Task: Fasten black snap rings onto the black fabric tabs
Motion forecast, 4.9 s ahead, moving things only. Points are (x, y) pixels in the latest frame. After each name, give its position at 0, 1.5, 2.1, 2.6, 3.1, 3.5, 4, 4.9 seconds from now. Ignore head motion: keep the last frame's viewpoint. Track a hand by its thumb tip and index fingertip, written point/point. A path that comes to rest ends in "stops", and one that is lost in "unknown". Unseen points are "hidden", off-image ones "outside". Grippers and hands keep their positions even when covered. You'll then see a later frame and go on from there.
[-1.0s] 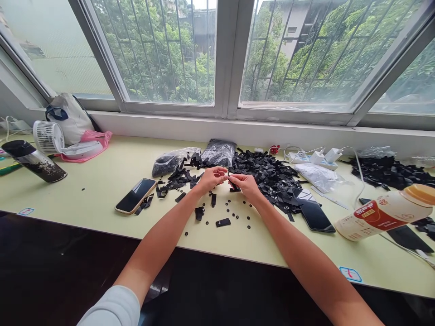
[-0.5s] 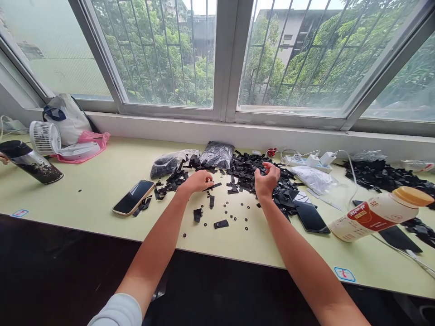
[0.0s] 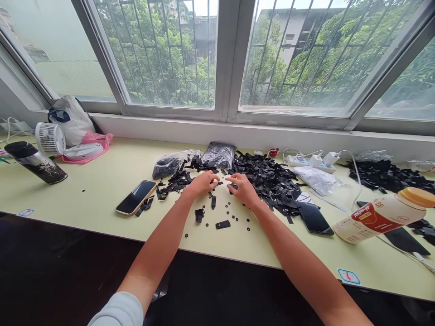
black fabric tab: (219, 183) (224, 184) (232, 180) (229, 178) (229, 178) (230, 179) (229, 180) (231, 184)
left hand: (217, 183)/(220, 181) (230, 175)/(228, 177) (216, 192)/(213, 191) (226, 177)/(225, 177) (229, 176)/(229, 173) (231, 177)/(229, 173) (230, 176)/(230, 175) (227, 174)/(225, 176)
right hand: (229, 184)/(225, 179) (228, 178)/(227, 177) (233, 176)/(234, 176) (231, 176)/(229, 175) stops

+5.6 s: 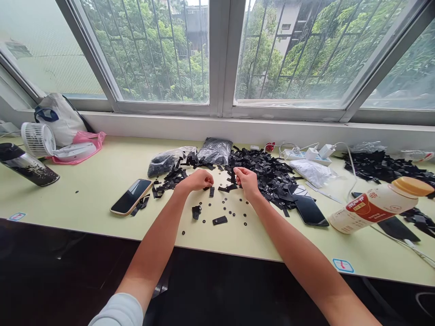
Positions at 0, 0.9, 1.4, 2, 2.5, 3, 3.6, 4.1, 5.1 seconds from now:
black fabric tab: (206, 187) (225, 179) (226, 179) (239, 180) hidden hidden hidden hidden hidden
black fabric tab: (212, 192) (212, 192) (212, 192) (212, 192) (212, 192) (212, 192) (213, 191) (233, 175) hidden
left hand: (213, 186)/(213, 187) (226, 174)/(224, 172) (227, 175)/(224, 171) (224, 172)/(222, 172) (228, 176)/(226, 174) (203, 180)/(199, 183) (212, 183)/(212, 185) (214, 180)/(209, 181) (207, 173)/(207, 174)
right hand: (234, 169)/(233, 170) (226, 173)/(225, 174) (226, 174)/(224, 176) (239, 169)/(240, 169) (225, 175)/(223, 176) (218, 190)/(216, 191) (219, 184)/(217, 184) (232, 168)/(231, 169) (237, 166)/(234, 166)

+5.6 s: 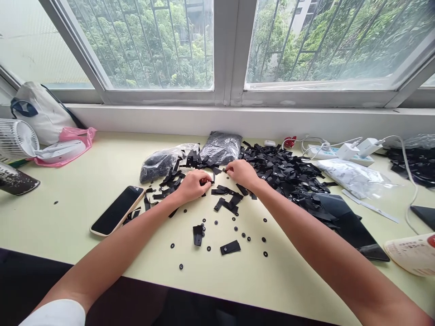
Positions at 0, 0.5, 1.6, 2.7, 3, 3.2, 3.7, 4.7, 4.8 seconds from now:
black fabric tab: hidden (254, 167) (233, 179) (223, 190) (221, 188) (222, 189) (223, 189) (228, 189) (228, 189)
left hand: (211, 184)/(212, 185) (209, 184)/(211, 185) (220, 186)/(219, 166) (220, 191)/(224, 195) (221, 188)/(223, 192) (221, 188)/(224, 190) (221, 194)/(215, 201) (221, 195)/(225, 197) (220, 195)/(223, 198)
right hand: (227, 173)/(224, 173) (251, 168)/(250, 167) (235, 180)/(233, 182) (227, 189)/(222, 194) (229, 189)/(225, 193) (229, 188)/(225, 177) (228, 191)/(224, 189) (234, 181)/(230, 178) (232, 182)/(228, 179)

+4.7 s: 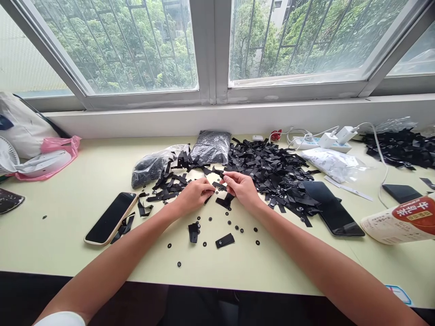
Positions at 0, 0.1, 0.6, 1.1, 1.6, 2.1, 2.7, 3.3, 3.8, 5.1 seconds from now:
black fabric tab: (220, 186) (219, 186) (215, 180) (215, 185) (217, 187) (220, 185) (214, 181) (230, 175) hidden hidden
left hand: (214, 192)/(218, 194) (213, 192)/(216, 195) (213, 193)/(217, 196) (211, 183)/(213, 182) (213, 185)/(217, 184) (215, 189)/(222, 181) (216, 185)/(211, 171) (218, 194)/(220, 189) (221, 192)/(224, 192) (223, 177)/(224, 178)
right hand: (224, 177)/(222, 175) (222, 179)/(219, 177) (221, 181)/(218, 181) (220, 181)/(216, 187) (219, 182)/(216, 188) (223, 177)/(219, 184) (218, 184)/(215, 185) (232, 169)/(231, 175) (227, 176)/(226, 182) (225, 178)/(221, 181)

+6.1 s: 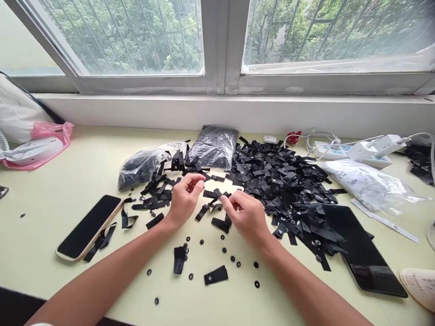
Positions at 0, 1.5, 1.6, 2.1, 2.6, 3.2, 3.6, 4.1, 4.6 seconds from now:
black fabric tab: hidden (257, 190) (257, 190) (257, 190) (257, 190) (264, 187) (232, 192) (216, 201) (216, 207)
right hand: (225, 199)/(232, 213) (252, 187)/(250, 185) (253, 187)/(250, 184) (253, 188)/(250, 183) (258, 183)/(254, 181) (259, 180)/(254, 177) (236, 187)/(231, 184) (224, 200)/(218, 195) (221, 206)/(214, 210)

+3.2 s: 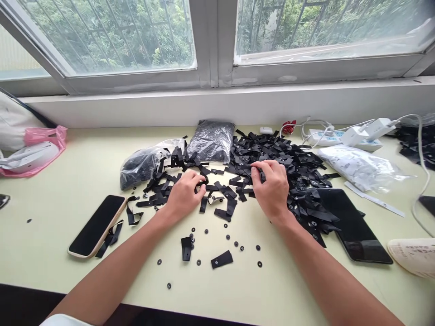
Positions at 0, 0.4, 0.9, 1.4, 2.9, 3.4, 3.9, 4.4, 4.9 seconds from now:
black fabric tab: (261, 175) (231, 182) (215, 191) (216, 197) hidden hidden hidden hidden hidden
black fabric tab: hidden hidden hidden hidden hidden (233, 191) (214, 190) (216, 195) (219, 198)
left hand: (203, 184)/(206, 181) (220, 196)/(219, 185) (214, 191)/(208, 203) (216, 199)/(209, 209) (201, 192)/(191, 196) (213, 193)/(213, 176) (210, 190)/(207, 201) (215, 199)/(208, 209) (215, 201)/(210, 211)
right hand: (255, 169)/(250, 166) (234, 177)/(229, 174) (223, 189)/(218, 185) (221, 196)/(214, 200) (243, 175)/(247, 167) (228, 185)/(223, 185) (218, 193)/(220, 199) (220, 194)/(222, 202) (222, 193)/(225, 204)

